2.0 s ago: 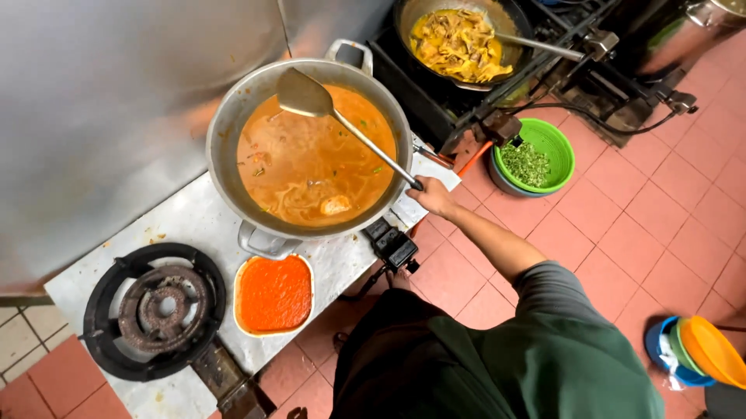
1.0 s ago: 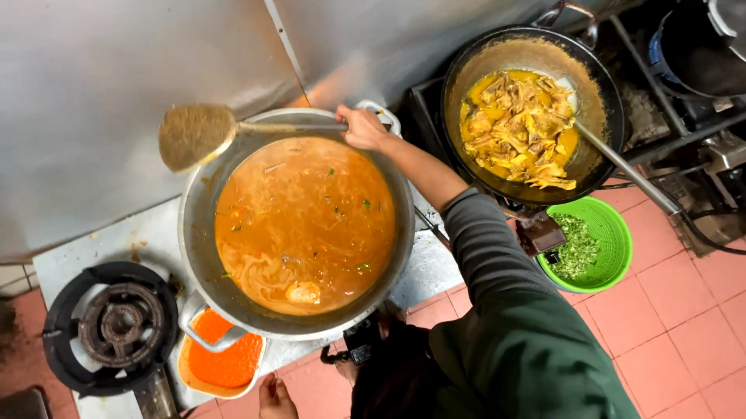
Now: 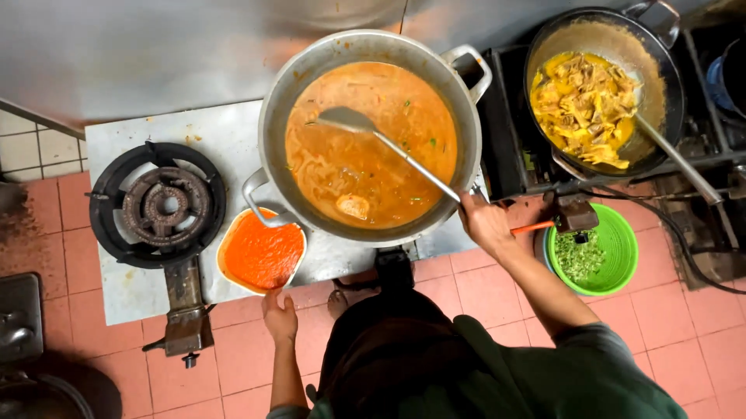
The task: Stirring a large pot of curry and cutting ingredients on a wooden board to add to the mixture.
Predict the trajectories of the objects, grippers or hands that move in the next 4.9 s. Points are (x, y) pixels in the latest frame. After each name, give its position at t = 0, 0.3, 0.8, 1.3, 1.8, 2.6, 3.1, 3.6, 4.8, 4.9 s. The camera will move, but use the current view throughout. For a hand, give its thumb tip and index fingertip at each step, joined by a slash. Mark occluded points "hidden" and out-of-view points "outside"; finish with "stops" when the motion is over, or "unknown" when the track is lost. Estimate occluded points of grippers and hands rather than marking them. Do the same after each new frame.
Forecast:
long metal spatula: (390, 145) (364, 187) (333, 163) (293, 130) (293, 130) (293, 130) hidden hidden hidden hidden
square tub of red chili paste: (262, 249) (262, 249) (286, 230) (250, 174) (256, 185) (285, 390) outside outside outside outside
left hand: (289, 295)/(279, 288) (290, 295)/(269, 301) (282, 253)/(282, 257) (251, 216)/(240, 212) (238, 227)/(236, 228) unknown
right hand: (457, 211)/(458, 193) (418, 255)/(414, 230) (383, 233)/(373, 206) (317, 241)/(320, 228) (304, 240)/(311, 239) (313, 371)/(318, 362) outside outside outside outside

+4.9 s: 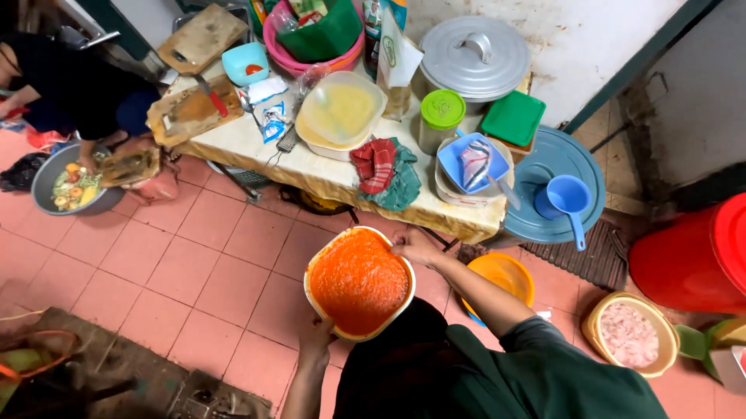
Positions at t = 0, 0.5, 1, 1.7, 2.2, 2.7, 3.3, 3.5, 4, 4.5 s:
square tub of red chili paste: (359, 283) (309, 203) (281, 176) (318, 175) (402, 157) (412, 125) (405, 119) stops
translucent lidded container: (340, 112) (339, 87) (326, 83) (335, 83) stops
bunch of red and green cloths: (385, 171) (385, 171) (385, 171) (413, 145) (461, 210) (413, 209) (262, 136) (208, 97) (288, 56) (284, 84)
left hand: (331, 319)/(332, 311) (286, 253)/(289, 245) (250, 219)/(253, 214) (278, 198)/(281, 196) (365, 180)/(366, 174) (384, 159)/(379, 155) (246, 109)/(253, 106) (185, 63)/(191, 62) (262, 24)/(244, 29) (239, 83)/(242, 60)
right hand: (394, 252)/(393, 251) (360, 143)/(366, 133) (348, 114)/(369, 94) (402, 146)/(419, 127) (452, 198)/(470, 187) (414, 201)/(421, 184) (261, 122)/(246, 85) (194, 82)/(200, 50) (251, 115)/(255, 101) (284, 89)/(285, 85)

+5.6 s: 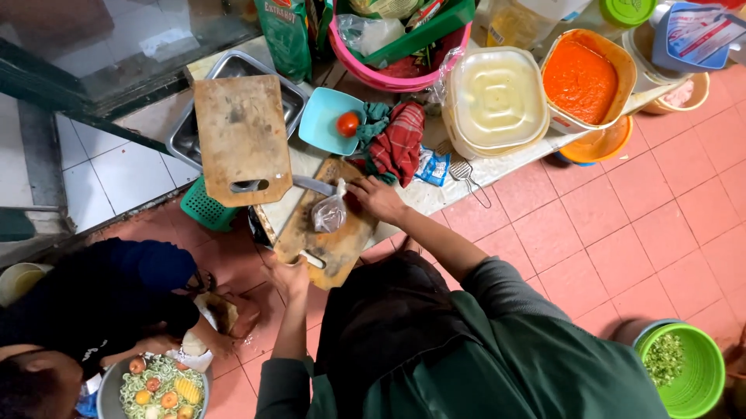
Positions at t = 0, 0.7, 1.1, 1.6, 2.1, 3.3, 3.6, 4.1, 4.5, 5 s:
dark stained wooden cutting board: (329, 226) (339, 212) stops
red-handled knife: (326, 189) (398, 187) (383, 218) (368, 231) (348, 226) (353, 181) (361, 178) (357, 191) (344, 187) (445, 126)
brown palm sugar block: (329, 214) (339, 195) (357, 185) (344, 197) (335, 197) (347, 207) (342, 205) (341, 208) (340, 210) (342, 201)
small clear plastic bag: (330, 209) (346, 190) (359, 184) (344, 198) (334, 200) (347, 207) (342, 208) (348, 207) (349, 207) (440, 117)
left hand: (302, 258)/(276, 256) (351, 196)/(348, 182) (346, 203)/(343, 195) (334, 221)/(329, 219) (334, 220)/(334, 221) (336, 212)/(335, 207) (316, 217)/(312, 215) (361, 211)/(330, 196) (346, 207)/(319, 197) (341, 207)/(330, 179)
right hand: (357, 191)/(346, 184) (417, 213)/(417, 202) (398, 244)/(394, 216) (387, 249)/(377, 229) (353, 252)/(344, 217) (360, 195)/(369, 191) (373, 197)/(377, 188) (361, 215)/(366, 212) (358, 205)/(363, 197) (456, 133)/(457, 130)

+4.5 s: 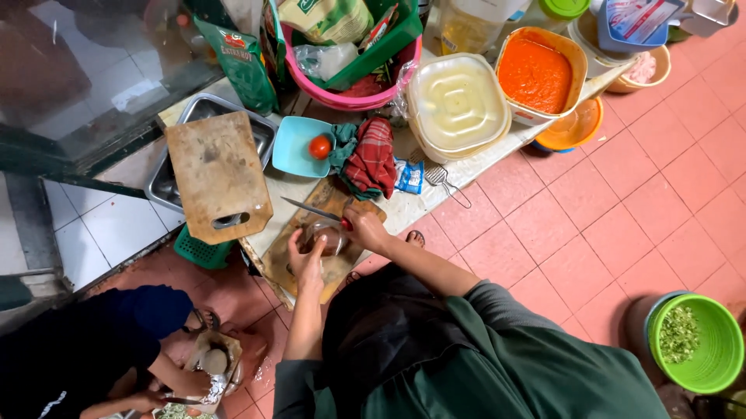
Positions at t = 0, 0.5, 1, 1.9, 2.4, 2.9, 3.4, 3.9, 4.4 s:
red-handled knife: (326, 214) (414, 146) (381, 204) (373, 189) stops
dark-bladed kitchen knife: hidden hidden hidden hidden (368, 225) (365, 225) (354, 217) (364, 220) (364, 226)
brown palm sugar block: (324, 237) (324, 229) (328, 227) (328, 225) (333, 228) stops
small clear plastic bag: (325, 237) (392, 145) (436, 176) stops
left hand: (330, 234)/(303, 227) (323, 236)/(310, 209) (342, 231)/(314, 222) (345, 237)/(317, 222) (350, 239)/(319, 213) (352, 233)/(324, 219) (351, 231)/(324, 218) (348, 238)/(331, 211) (351, 235)/(328, 216)
right hand: (343, 230)/(347, 222) (427, 150)/(427, 148) (395, 219)/(397, 213) (407, 227)/(411, 223) (384, 243)/(391, 236) (383, 241)/(393, 239) (370, 224)/(373, 222) (382, 242)/(379, 231) (388, 241)/(368, 226)

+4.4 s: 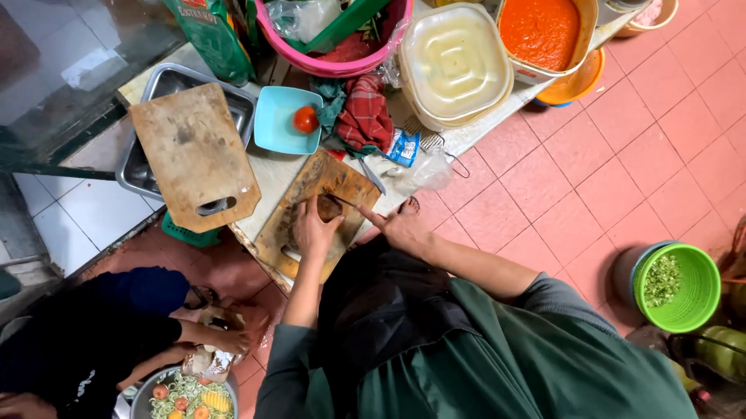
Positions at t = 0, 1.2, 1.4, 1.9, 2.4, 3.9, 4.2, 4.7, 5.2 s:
dark-bladed kitchen knife: (356, 207) (356, 200) (342, 196) (348, 196) (349, 209) (356, 208) (354, 216) (336, 209) (333, 195)
brown palm sugar block: (328, 208) (328, 202) (328, 204) (319, 210) (311, 214) (321, 217) (314, 217) (315, 217) (316, 211)
left hand: (342, 217)/(316, 198) (343, 215)/(315, 192) (342, 216)/(316, 193) (333, 225)/(305, 204) (333, 216)/(299, 203) (336, 221)/(311, 213) (333, 223)/(300, 212) (334, 223)/(301, 212) (330, 208)/(302, 204)
right hand: (381, 222)/(360, 207) (378, 215)/(361, 196) (365, 210)/(347, 193) (370, 217)/(356, 195) (374, 227)/(355, 208) (381, 230)/(366, 209) (384, 238)/(367, 218) (353, 226)/(341, 206) (354, 213)/(337, 192)

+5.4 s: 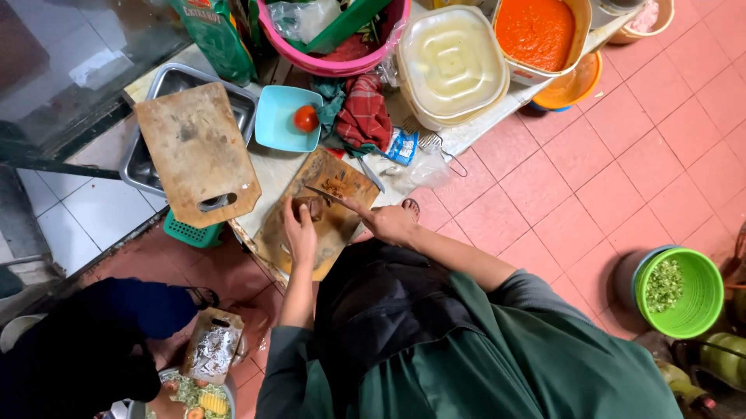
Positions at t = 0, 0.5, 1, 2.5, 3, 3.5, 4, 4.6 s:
dark-bladed kitchen knife: (339, 200) (344, 211) (323, 196) (328, 194) (365, 203) (352, 209) (345, 207) (356, 198)
brown palm sugar block: (307, 207) (309, 215) (307, 213) (310, 209) (314, 216) (317, 217) (320, 218) (308, 215)
left hand: (303, 203)/(290, 195) (327, 215)/(298, 206) (320, 211)/(296, 206) (322, 212)/(301, 202) (325, 222)/(300, 202) (336, 225)/(304, 207) (337, 226)/(305, 210) (318, 227)/(295, 203)
right hand: (365, 222)/(348, 200) (365, 230)/(348, 210) (345, 213)/(330, 191) (342, 211)/(330, 191) (393, 210)/(375, 199) (380, 224)/(357, 207) (366, 225)/(351, 206) (382, 214)/(363, 196)

